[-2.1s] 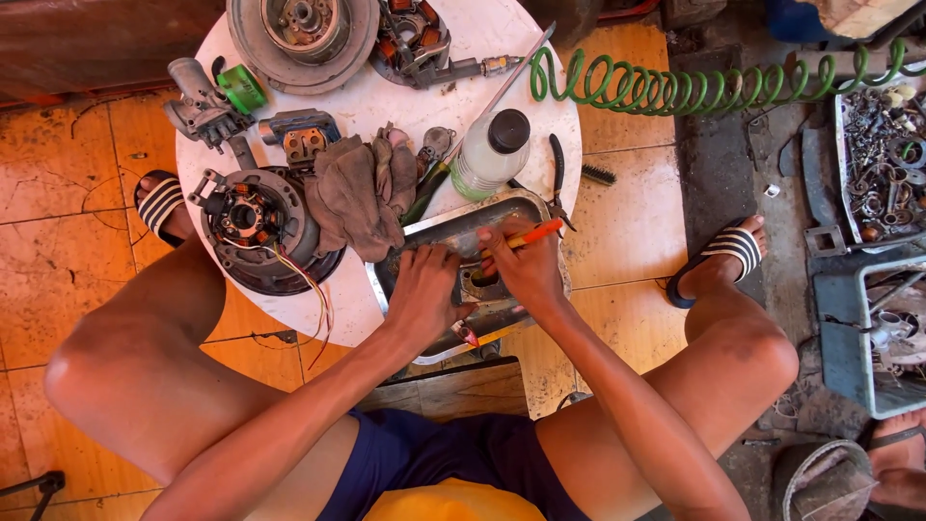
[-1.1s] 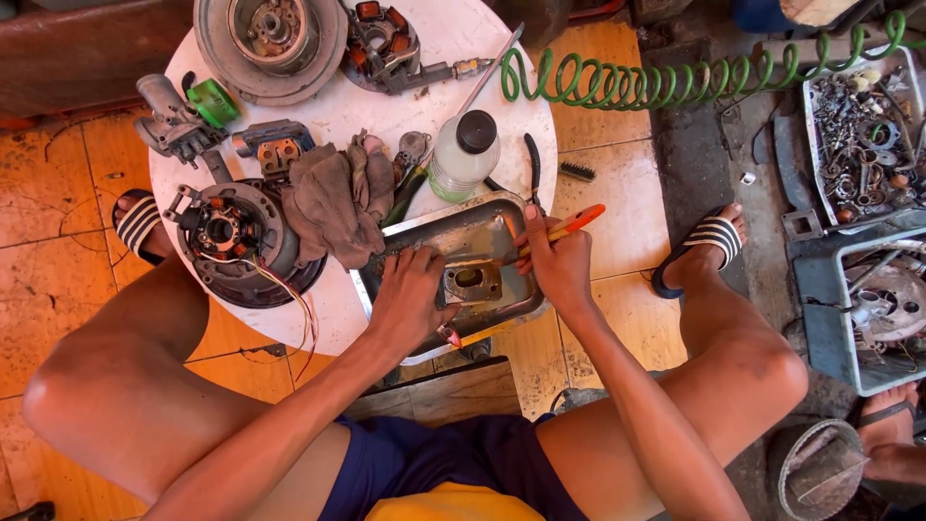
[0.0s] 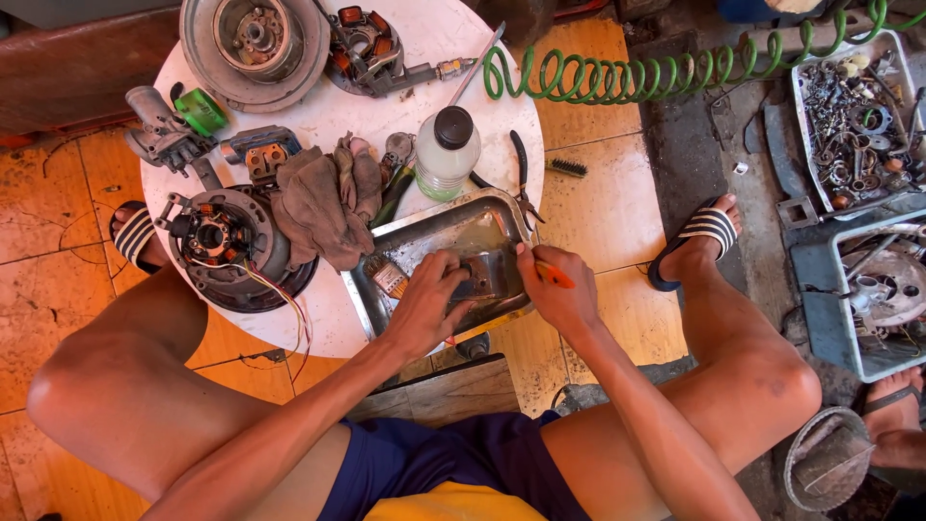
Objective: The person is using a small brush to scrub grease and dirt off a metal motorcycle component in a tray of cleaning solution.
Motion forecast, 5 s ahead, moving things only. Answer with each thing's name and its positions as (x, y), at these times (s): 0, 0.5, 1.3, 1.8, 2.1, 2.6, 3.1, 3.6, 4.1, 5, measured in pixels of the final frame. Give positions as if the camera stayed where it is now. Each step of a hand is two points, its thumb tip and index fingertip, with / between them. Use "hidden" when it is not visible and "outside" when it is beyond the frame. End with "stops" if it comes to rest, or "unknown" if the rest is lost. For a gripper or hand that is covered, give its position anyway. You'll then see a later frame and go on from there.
orange-handled paintbrush: (547, 271) (547, 268) (551, 275) (553, 279) (558, 284) (554, 291) (548, 290) (544, 287) (546, 274) (541, 274)
small square metal motorcycle part: (476, 275) (468, 278) (469, 279) (469, 279) (466, 278) (470, 278) (467, 277) (464, 277) (456, 273) (449, 271)
left hand: (473, 300)/(465, 280) (469, 305)/(454, 287) (471, 307)/(456, 288) (470, 308)/(454, 289) (470, 308)/(454, 289) (467, 305)/(452, 288) (465, 303)/(448, 290) (465, 304)/(446, 290) (459, 301)/(436, 291) (462, 312)/(427, 277)
right hand: (521, 249)/(528, 274) (529, 251)/(515, 278) (534, 256)/(526, 293) (533, 255)/(539, 294) (531, 254)/(530, 291) (521, 258)/(532, 297) (515, 265)/(533, 305) (518, 272)/(527, 306) (524, 263)/(523, 297) (514, 266)/(511, 298)

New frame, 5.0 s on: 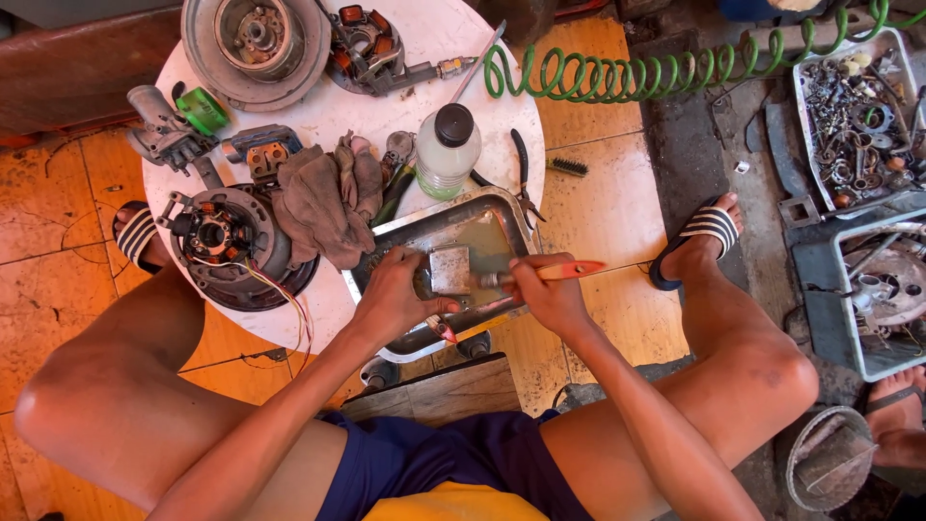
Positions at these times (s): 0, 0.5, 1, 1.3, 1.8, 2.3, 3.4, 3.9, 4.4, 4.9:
orange-handled paintbrush: (538, 274) (535, 263) (528, 268) (538, 267) (528, 288) (527, 291) (535, 288) (541, 268) (535, 261) (519, 264)
small square metal motorcycle part: (447, 271) (449, 270) (458, 255) (457, 266) (458, 266) (461, 271) (453, 261) (450, 259) (448, 269) (439, 271)
left hand: (460, 312)/(425, 276) (447, 264)/(436, 275) (460, 288)/(448, 273) (455, 300)/(451, 281) (456, 302)/(453, 284) (456, 304)/(452, 284) (446, 296)/(446, 272) (444, 294)/(441, 270) (441, 289)/(437, 287) (437, 264)/(435, 272)
right hand: (512, 266)/(508, 298) (520, 249)/(526, 281) (509, 250)/(518, 281) (513, 251)/(507, 286) (489, 259)/(496, 296) (486, 262)/(505, 295) (495, 267)/(501, 303) (519, 239)/(518, 268) (518, 240)/(508, 273) (506, 241)/(482, 270)

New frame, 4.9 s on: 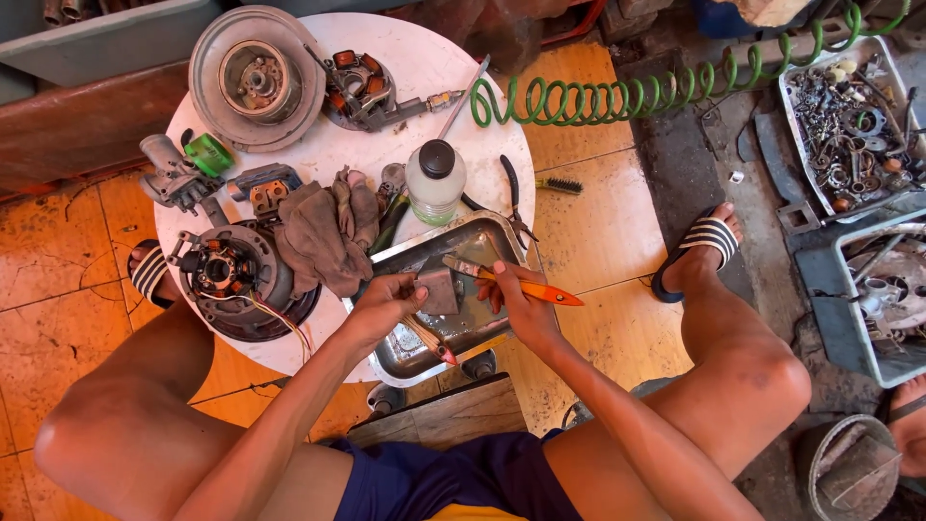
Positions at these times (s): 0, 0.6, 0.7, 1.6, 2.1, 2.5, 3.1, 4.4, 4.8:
orange-handled paintbrush: (512, 282) (505, 282) (514, 276) (488, 310) (487, 307) (505, 295) (511, 283) (467, 329) (478, 318)
left hand: (433, 285)/(432, 293) (431, 272)/(423, 298) (434, 273)/(417, 301) (436, 265)/(413, 303) (432, 261)/(417, 302) (443, 269)/(425, 309) (470, 313)/(435, 282) (428, 283)/(425, 268) (429, 285)/(426, 266)
right hand: (499, 261)/(477, 290) (487, 267)/(481, 298) (499, 258)/(503, 290) (456, 291)/(469, 311) (461, 294)/(476, 323) (471, 280)/(470, 298) (487, 269)/(490, 291) (439, 313)/(434, 307) (459, 310)/(445, 299)

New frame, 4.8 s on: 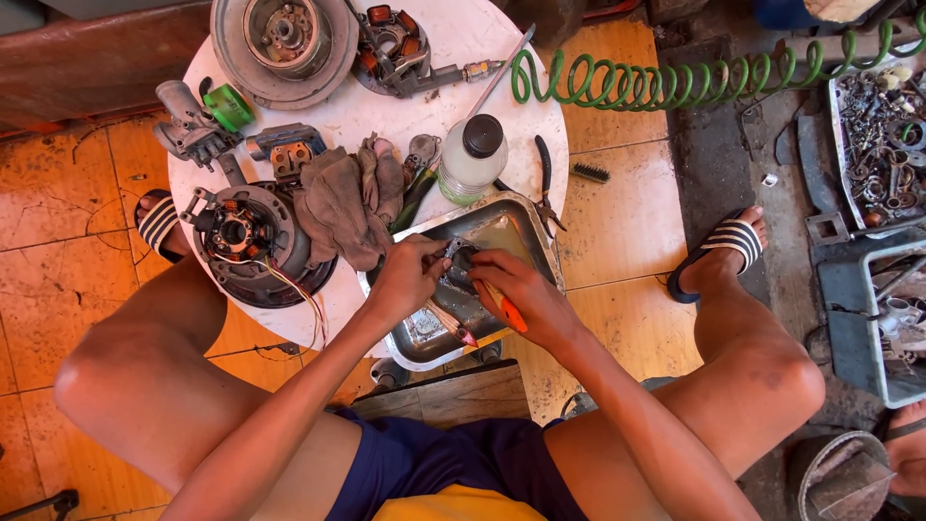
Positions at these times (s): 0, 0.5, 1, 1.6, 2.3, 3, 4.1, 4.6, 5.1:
orange-handled paintbrush: (501, 301) (498, 310) (493, 293) (500, 261) (489, 271) (494, 257) (486, 246) (481, 259) (480, 298)
right hand: (481, 291)/(467, 279) (477, 293)/(464, 275) (471, 288)/(461, 275) (478, 261)/(471, 262) (472, 272)/(465, 265) (477, 264)/(472, 265) (473, 254)/(478, 259) (470, 256)/(476, 251) (475, 294)/(457, 281)

